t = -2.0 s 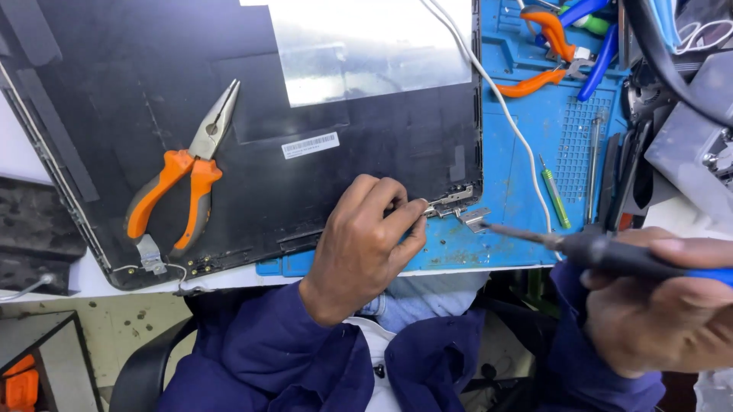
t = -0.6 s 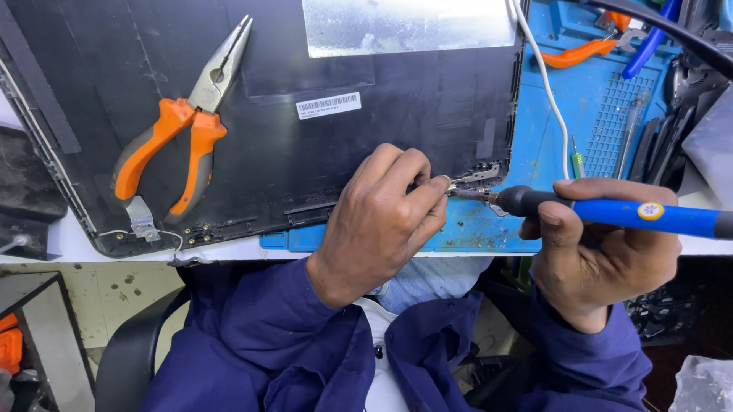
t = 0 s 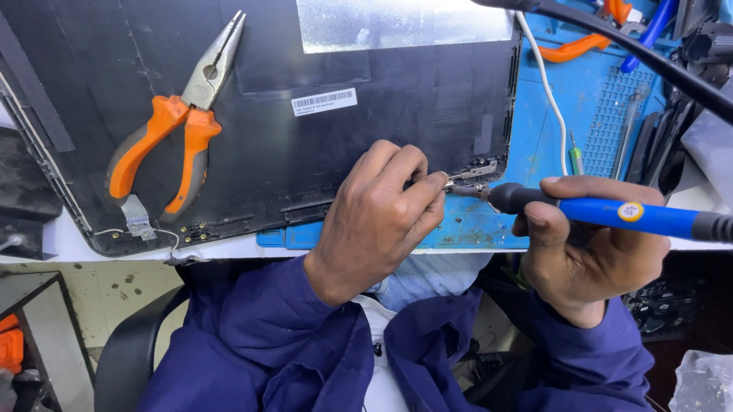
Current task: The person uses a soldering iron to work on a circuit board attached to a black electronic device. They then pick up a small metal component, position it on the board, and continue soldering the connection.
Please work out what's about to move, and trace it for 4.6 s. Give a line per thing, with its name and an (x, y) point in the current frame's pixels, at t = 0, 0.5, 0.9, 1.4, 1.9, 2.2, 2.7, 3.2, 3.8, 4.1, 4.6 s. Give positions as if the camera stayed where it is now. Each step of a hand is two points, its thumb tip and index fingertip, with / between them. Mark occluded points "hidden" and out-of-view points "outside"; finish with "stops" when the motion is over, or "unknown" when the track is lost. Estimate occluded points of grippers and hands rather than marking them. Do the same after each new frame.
right hand: (540, 206)/(567, 188) (531, 198)/(565, 190) (530, 197)/(559, 190) (533, 199)/(558, 190) (533, 205)/(562, 197) (535, 207)/(572, 197) (535, 208)/(568, 194) (532, 205)/(573, 197) (531, 205)/(575, 194) (534, 204)/(580, 193) (531, 204)/(581, 195)

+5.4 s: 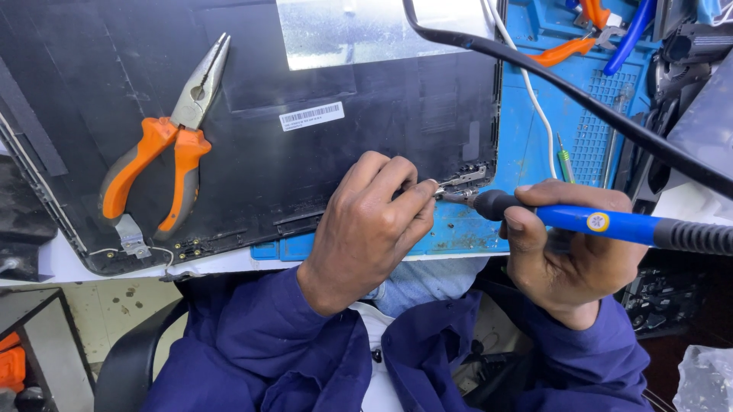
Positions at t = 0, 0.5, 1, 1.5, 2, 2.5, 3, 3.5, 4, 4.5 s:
blue soldering iron: (566, 217) (564, 216) (562, 214) (561, 217) (560, 216) (560, 216) (609, 244) (582, 227) (560, 245) (554, 236)
right hand: (515, 211)/(559, 201) (513, 208)/(542, 198) (513, 208)/(543, 197) (512, 210)/(545, 198) (511, 210)/(543, 197) (511, 210)/(545, 198) (557, 229)/(583, 215) (540, 217)/(557, 203) (507, 230)/(546, 218) (502, 226)/(538, 211)

